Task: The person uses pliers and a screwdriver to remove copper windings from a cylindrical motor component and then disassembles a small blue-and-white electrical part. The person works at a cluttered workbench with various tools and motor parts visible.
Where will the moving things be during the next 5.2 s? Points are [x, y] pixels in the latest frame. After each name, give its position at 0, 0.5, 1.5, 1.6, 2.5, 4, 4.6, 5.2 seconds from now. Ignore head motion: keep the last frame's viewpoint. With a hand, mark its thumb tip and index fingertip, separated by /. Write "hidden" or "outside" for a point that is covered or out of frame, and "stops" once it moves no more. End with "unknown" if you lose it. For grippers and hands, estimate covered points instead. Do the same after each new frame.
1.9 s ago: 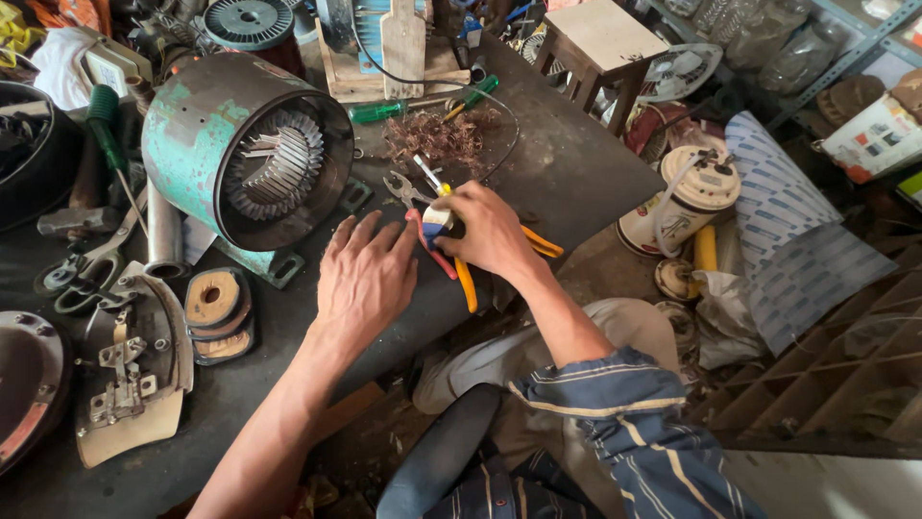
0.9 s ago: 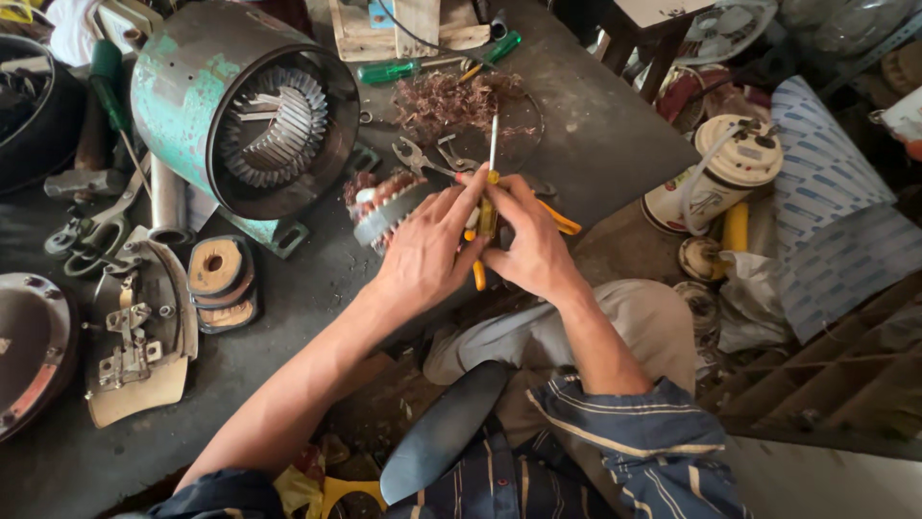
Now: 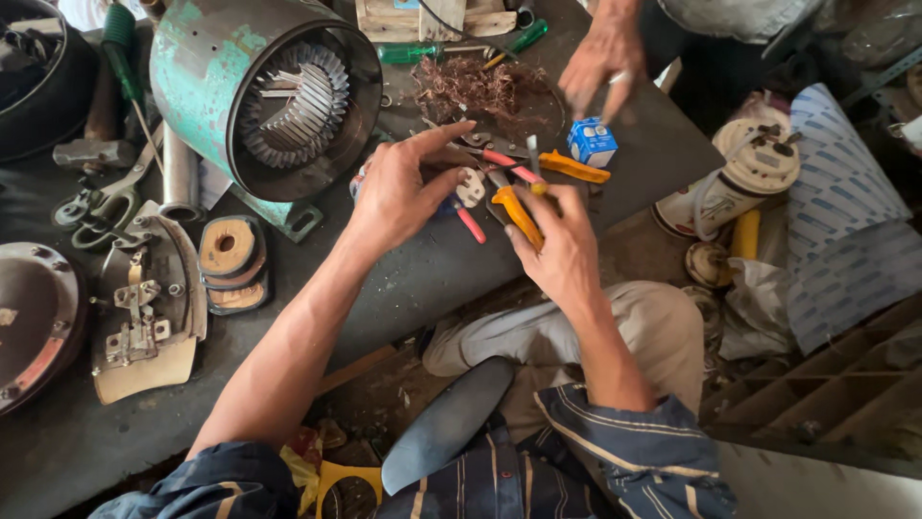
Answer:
yellow-handled screwdriver: [537, 182] [528, 162] [527, 172] [527, 173] [574, 182] [559, 224] [555, 221] [548, 221]
white ceramic electrical connector: [468, 187] [497, 182] [504, 191] [504, 193] [490, 205] [503, 215] [501, 218] [495, 215]
strip of blue insulating tape: [447, 205] [485, 187] [488, 192] [485, 190] [475, 200] [481, 214] stops
left hand: [457, 174]/[469, 121] [485, 163]/[492, 103] [514, 206]/[501, 120] [499, 189]/[500, 131] [472, 189]/[501, 144] [505, 241]/[526, 163] [506, 243]/[527, 161] [501, 241]/[516, 150]
right hand: [511, 229]/[517, 186] [493, 207]/[503, 159] [498, 203]/[506, 181] [498, 202]/[506, 182] [566, 185]/[605, 157] [557, 227]/[557, 210] [553, 224]/[549, 209] [549, 220]/[543, 213]

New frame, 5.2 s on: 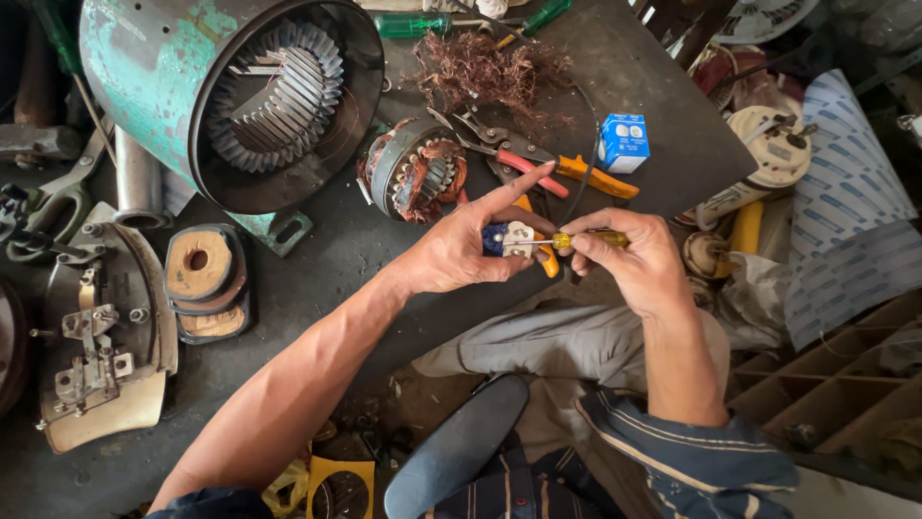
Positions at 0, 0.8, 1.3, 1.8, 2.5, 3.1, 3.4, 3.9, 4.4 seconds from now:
yellow-handled screwdriver: [573, 241] [559, 241] [560, 251] [556, 250] [541, 250] [629, 254] [597, 239] [596, 212] [581, 288]
white ceramic electrical connector: [517, 239] [517, 239] [517, 247] [514, 240] [498, 225] [533, 233] stops
strip of blue insulating tape: [493, 238] [493, 238] [495, 245] [493, 239] [504, 203] [525, 213] [522, 224] [528, 228] [516, 219]
left hand: [523, 270]/[546, 164] [526, 270]/[538, 146] [538, 279]/[552, 161] [528, 272]/[545, 155] [489, 190]/[544, 200] [521, 231]/[562, 202] [530, 253]/[554, 218] [534, 259]/[554, 242] [519, 255]/[550, 226]
right hand: [575, 240]/[568, 231] [559, 223]/[557, 235] [536, 269]/[560, 257] [529, 266]/[535, 261] [516, 247]/[513, 257] [580, 247]/[588, 237] [541, 229]/[544, 209] [559, 206]/[553, 204] [589, 294]/[578, 265]

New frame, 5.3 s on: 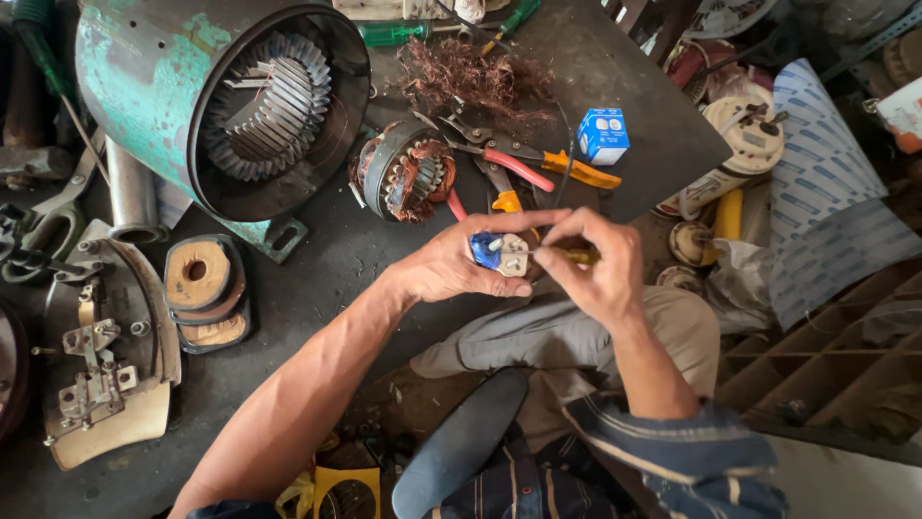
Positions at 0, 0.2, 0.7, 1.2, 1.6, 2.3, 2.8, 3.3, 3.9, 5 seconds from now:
yellow-handled screwdriver: [568, 255] [561, 245] [552, 240] [559, 237] [591, 258] [562, 263] [527, 252] [563, 257] [561, 275] [542, 271]
white ceramic electrical connector: [511, 255] [508, 251] [508, 240] [516, 247] [517, 246] [515, 254] [475, 235] [497, 233] [508, 245] [487, 246]
strip of blue insulating tape: [484, 249] [482, 245] [478, 238] [490, 249] [491, 246] [490, 258] [462, 214] [474, 219] [490, 231] [468, 235]
left hand: [530, 297]/[564, 217] [527, 289]/[553, 197] [536, 279]/[547, 207] [546, 281]/[555, 206] [545, 292]/[564, 207] [536, 303]/[561, 217] [457, 179]/[501, 130] [477, 176]/[511, 109] [492, 201]/[535, 130] [468, 203]/[505, 135]
right hand: [536, 250]/[556, 240] [531, 235]/[553, 236] [535, 234]/[549, 234] [579, 226]/[553, 230] [571, 257]/[577, 242] [527, 267]/[551, 257] [502, 242]/[510, 230] [547, 256]/[559, 244] [533, 260]/[543, 250] [509, 262]/[518, 251]

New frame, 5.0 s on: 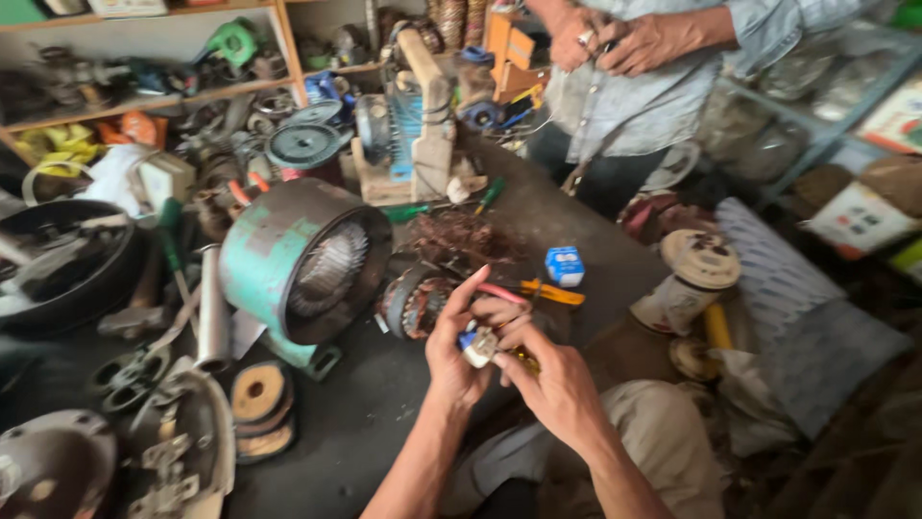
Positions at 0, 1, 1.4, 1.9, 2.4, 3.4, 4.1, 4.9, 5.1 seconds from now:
yellow-handled screwdriver: [523, 359] [516, 343] [532, 343] [523, 375] [587, 340] [598, 293] [629, 286] [574, 327] [537, 333]
white ceramic electrical connector: [481, 346] [488, 352] [500, 360] [500, 361] [524, 350] [533, 341] [533, 341] [498, 343] [494, 337]
strip of blue insulating tape: [467, 339] hidden hidden [492, 345] [531, 336] [543, 320] [560, 309] [518, 318] [514, 322]
left hand: [464, 315]/[485, 268] [479, 323]/[496, 278] [492, 325]/[508, 294] [470, 322]/[486, 280] [548, 362]/[534, 296] [546, 356]/[519, 282] [549, 362]/[517, 289] [494, 324]/[515, 293] [492, 323]/[516, 296]
right hand: [498, 354]/[503, 346] [484, 344]/[497, 334] [503, 352]/[509, 353] [495, 370]/[502, 365] [547, 340]/[561, 317] [554, 299]/[568, 276] [595, 280]/[608, 264] [548, 318]/[547, 285] [515, 337]/[510, 308]

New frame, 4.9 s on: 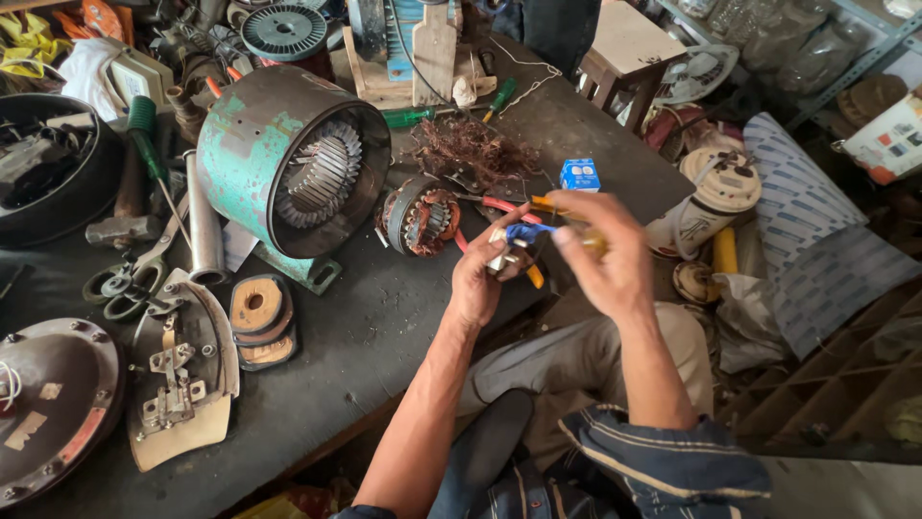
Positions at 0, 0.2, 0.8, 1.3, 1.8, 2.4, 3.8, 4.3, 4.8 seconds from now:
yellow-handled screwdriver: [589, 242] [548, 248] [554, 237] [561, 243] [539, 261] [569, 291] [537, 283] [534, 277] [515, 270]
white ceramic electrical connector: [504, 259] [500, 253] [502, 259] [502, 259] [498, 260] [494, 248] [487, 249] stops
strip of blue insulating tape: [527, 232] [522, 237] [519, 256] [522, 258] [518, 256] [535, 301] hidden hidden hidden
left hand: [501, 239]/[524, 207] [498, 238]/[525, 211] [495, 240]/[530, 225] [495, 237]/[537, 224] [492, 243]/[530, 225] [480, 229]/[525, 210] [470, 241]/[498, 209] stops
right hand: [560, 231]/[563, 195] [524, 252]/[520, 221] [528, 247]/[526, 245] [532, 246]/[526, 243] [518, 261]/[518, 245] [542, 297]/[534, 288] [538, 289]/[544, 269] [534, 282]/[543, 266] [519, 282]/[517, 266]

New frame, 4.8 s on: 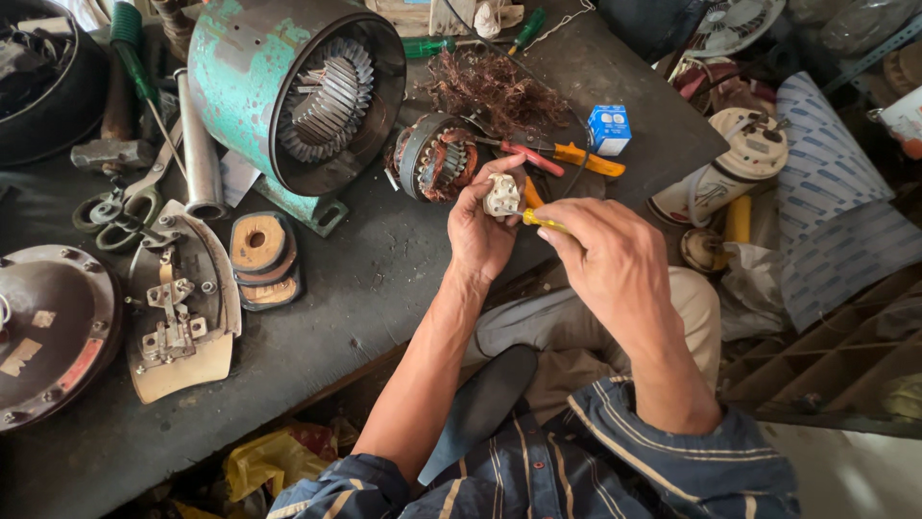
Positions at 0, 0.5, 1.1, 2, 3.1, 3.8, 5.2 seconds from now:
yellow-handled screwdriver: [540, 219] [536, 222] [535, 212] [529, 211] [490, 221] [506, 202] [495, 213]
white ceramic electrical connector: [501, 195] [496, 195] [500, 194] [482, 199] [441, 242] stops
left hand: [488, 184]/[515, 159] [482, 183]/[511, 154] [484, 182]/[510, 154] [464, 196]/[482, 159] [424, 243]/[423, 198] [420, 241]/[420, 196] [417, 240]/[417, 195]
right hand: [544, 232]/[543, 215] [524, 228]/[529, 210] [536, 231]/[516, 208] [515, 213]/[524, 188] [481, 231]/[485, 183] [504, 213]/[522, 161] [479, 224]/[495, 170]

